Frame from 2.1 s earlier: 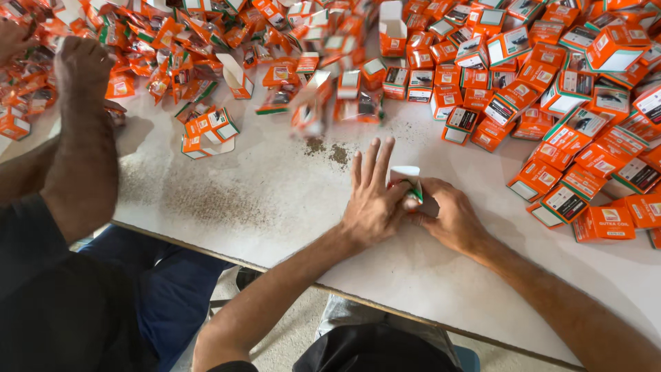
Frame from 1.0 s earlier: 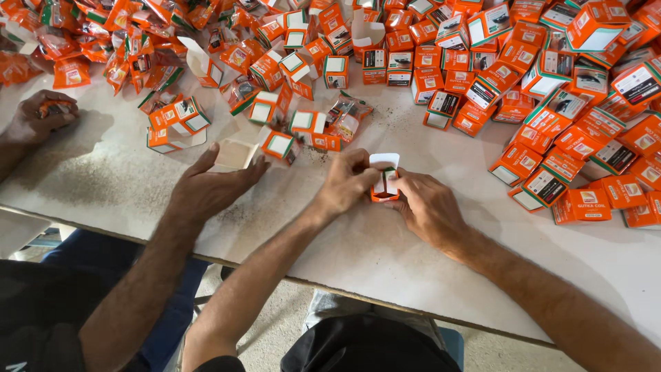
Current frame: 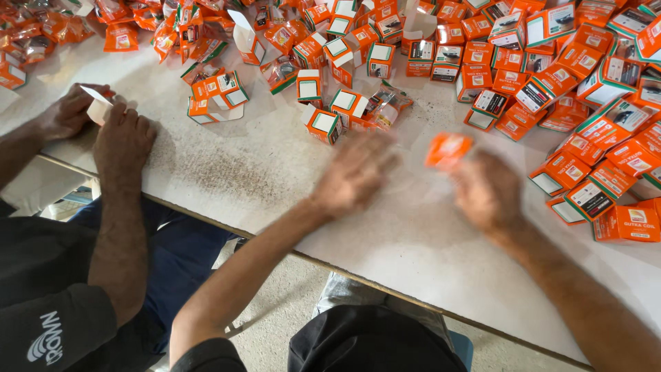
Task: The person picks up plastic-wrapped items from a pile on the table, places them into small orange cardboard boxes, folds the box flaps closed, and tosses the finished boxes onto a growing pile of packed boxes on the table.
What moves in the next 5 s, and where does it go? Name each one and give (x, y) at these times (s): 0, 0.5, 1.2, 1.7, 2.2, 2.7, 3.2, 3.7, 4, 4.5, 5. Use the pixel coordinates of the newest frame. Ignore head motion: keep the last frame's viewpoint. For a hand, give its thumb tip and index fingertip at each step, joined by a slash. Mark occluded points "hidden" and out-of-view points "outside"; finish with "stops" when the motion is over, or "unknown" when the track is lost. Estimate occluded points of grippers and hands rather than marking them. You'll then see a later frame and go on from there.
small orange cardboard box: (448, 151) (524, 168) stops
small orange cardboard box: (324, 125) (424, 183) (427, 183) (435, 189) (427, 185) (423, 187) (423, 183) (420, 184) (427, 190) (425, 190) (530, 111)
orange plastic-wrapped item: (385, 106) (385, 106) (383, 175) (436, 191) (421, 188) (419, 193) (417, 185) hidden hidden hidden hidden
left hand: (385, 180)/(397, 158) (409, 166)/(422, 145) (363, 189)/(386, 160) (428, 196)/(429, 176) (416, 179)/(415, 171) (421, 178)/(419, 173) (416, 181)/(412, 172) (413, 176)/(420, 176) (412, 195)/(430, 172) (413, 211)/(422, 198) (309, 146)/(323, 124)
right hand: (452, 172)/(451, 153) (411, 199)/(422, 164) (411, 209)/(431, 173) (417, 211)/(429, 176) (410, 214)/(433, 175) (409, 215)/(429, 181) (417, 208)/(449, 161) (424, 207)/(423, 182) (423, 209)/(434, 185) (424, 208)/(433, 188) (451, 171)/(478, 136)

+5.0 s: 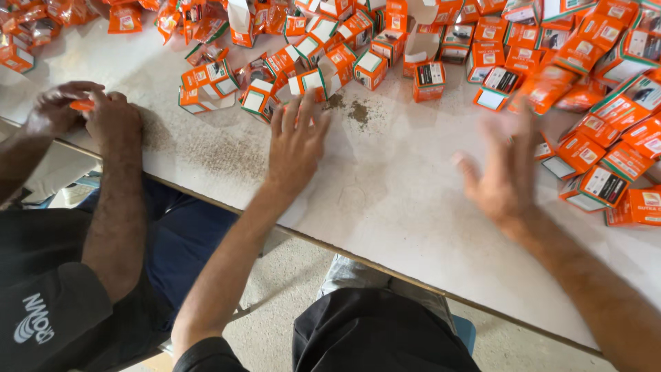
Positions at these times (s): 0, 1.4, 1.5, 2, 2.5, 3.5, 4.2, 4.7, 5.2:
small orange cardboard box: hidden (411, 164) (414, 164) (414, 163) (408, 163) (415, 171) (526, 127) stops
orange plastic-wrapped item: hidden (342, 126) (401, 175) (420, 171) (403, 164) hidden hidden hidden hidden
small orange cardboard box: hidden (324, 93) (324, 93) (324, 93) (324, 93) (324, 93) (404, 118) (416, 170) (414, 173)
orange plastic-wrapped item: hidden hidden hidden hidden hidden (205, 132) (205, 132) (205, 132) (272, 160)
left hand: (313, 129)/(328, 106) (342, 142)/(330, 117) (394, 195)/(398, 185) (415, 166)/(417, 152) (410, 171)/(413, 152) (411, 200)/(414, 175) (390, 127)/(394, 105) (293, 155)/(290, 119) (275, 167)/(278, 144)
right hand: (458, 154)/(488, 116) (405, 188)/(419, 153) (410, 190)/(420, 154) (409, 193)/(420, 151) (416, 192)/(418, 163) (417, 190)/(422, 170) (420, 175)/(445, 134) (415, 187)/(425, 152) (415, 192)/(419, 156)

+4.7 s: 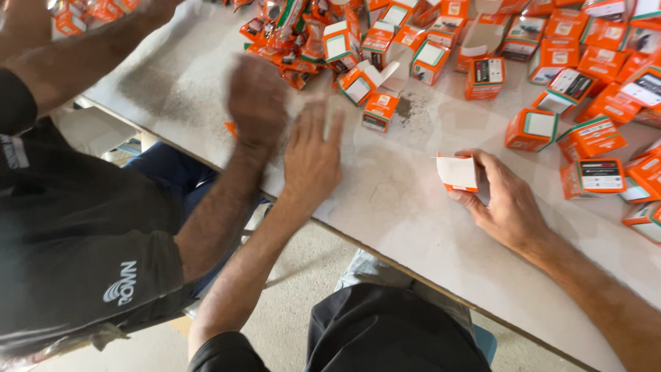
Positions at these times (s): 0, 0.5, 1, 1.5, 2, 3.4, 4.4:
small orange cardboard box: (458, 174) (456, 177) (463, 167) (459, 165) (458, 172) (450, 182) (515, 142)
orange plastic-wrapped item: (231, 129) (311, 152) (491, 180) (502, 164) (495, 176) hidden hidden
small orange cardboard box: (380, 111) (380, 111) (380, 111) (380, 111) (380, 111) (380, 111) (384, 161)
left hand: (327, 143)/(328, 105) (307, 154)/(312, 130) (446, 197)/(466, 194) (453, 185)/(460, 169) (456, 195)/(461, 174) (452, 181)/(449, 174) (400, 180)/(410, 147)
right hand: (453, 190)/(470, 154) (453, 196)/(463, 158) (459, 200)/(463, 167) (451, 203)/(464, 163) (455, 200)/(467, 166) (457, 204)/(464, 188) (515, 169)/(527, 146)

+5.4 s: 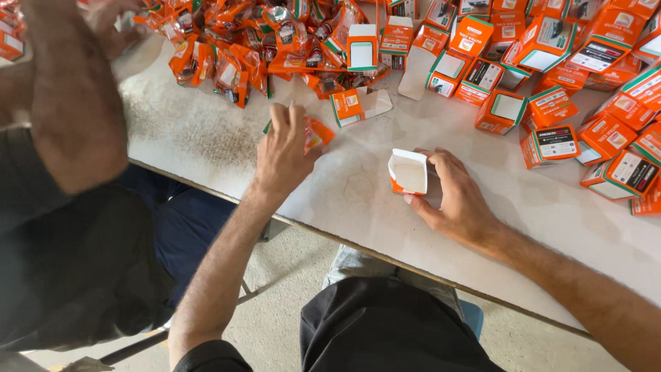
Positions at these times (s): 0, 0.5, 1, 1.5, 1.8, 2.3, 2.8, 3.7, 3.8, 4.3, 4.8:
small orange cardboard box: (408, 174) (411, 176) (413, 176) (406, 170) (409, 171) (414, 182) (414, 184) (592, 99) stops
orange plastic-wrapped item: (308, 132) (358, 177) (413, 176) (405, 170) (405, 175) hidden hidden hidden hidden hidden hidden
small orange cardboard box: (351, 105) (351, 105) (351, 105) (351, 105) (351, 105) (351, 105) (351, 105) (428, 154) (418, 158) (410, 163) (417, 160)
orange plastic-wrapped item: hidden hidden hidden hidden (325, 85) (325, 85) (325, 85) (334, 121) (335, 125) (339, 141) (422, 175)
left hand: (322, 151)/(301, 119) (355, 193)/(363, 182) (414, 197)/(418, 173) (408, 168)/(400, 160) (393, 163)/(411, 157) (416, 207)/(416, 172) (406, 204)/(411, 189) (341, 108)/(342, 78) (328, 99)/(328, 58) (337, 151)/(335, 136) (407, 184)/(422, 157)
right hand: (409, 196)/(420, 158) (408, 203)/(419, 167) (418, 202)/(424, 165) (413, 199)/(427, 158) (414, 199)/(414, 168) (417, 198)/(435, 170) (421, 198)/(428, 169) (421, 182)/(439, 144) (417, 184)/(435, 143) (419, 184)/(428, 146) (427, 191)/(424, 150)

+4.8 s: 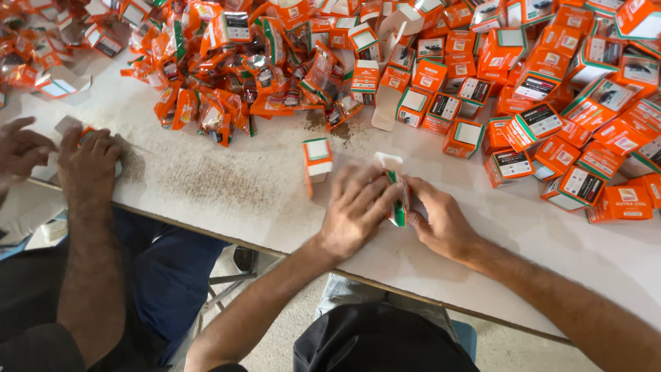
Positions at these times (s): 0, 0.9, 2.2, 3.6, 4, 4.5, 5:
small orange cardboard box: (393, 186) (385, 194) (395, 195) (495, 98) stops
orange plastic-wrapped item: (399, 199) (385, 193) hidden hidden hidden hidden hidden
small orange cardboard box: (317, 162) (317, 162) (317, 162) (394, 185) (395, 194) (398, 189) (392, 198)
orange plastic-wrapped item: (344, 111) (344, 111) (344, 111) (345, 158) (355, 195) (400, 196) (388, 196)
left hand: (387, 209)/(398, 183) (391, 193)/(385, 182) (385, 218)/(395, 200) (334, 170)/(339, 135) (364, 199)/(357, 186) (399, 211)/(399, 196) (389, 188)/(384, 171)
right hand: (407, 213)/(400, 175) (398, 216)/(401, 180) (405, 216)/(401, 199) (399, 208)/(399, 172) (394, 222)/(406, 188) (396, 224)/(403, 194) (396, 222)/(410, 181)

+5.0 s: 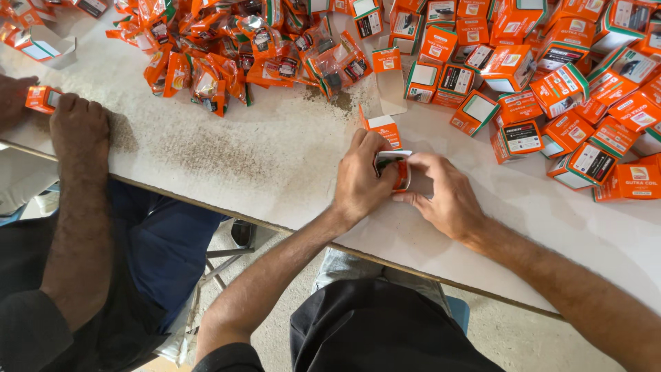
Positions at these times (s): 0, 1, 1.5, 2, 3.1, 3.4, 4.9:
small orange cardboard box: (383, 131) (383, 131) (383, 131) (432, 140) (422, 155) (418, 152) (417, 162)
orange plastic-wrapped item: (340, 67) (340, 67) (340, 67) (340, 67) (424, 170) (418, 163) hidden
left hand: (390, 163)/(386, 145) (389, 200)/(390, 170) (388, 207)/(391, 187) (412, 174)/(431, 134) (414, 192)/(417, 158) (417, 176)/(418, 161) (407, 186)/(409, 168)
right hand: (396, 198)/(412, 156) (400, 196)/(416, 156) (398, 197)/(398, 185) (425, 167)/(447, 113) (415, 191)/(413, 154) (411, 194)/(413, 152) (414, 184)/(429, 156)

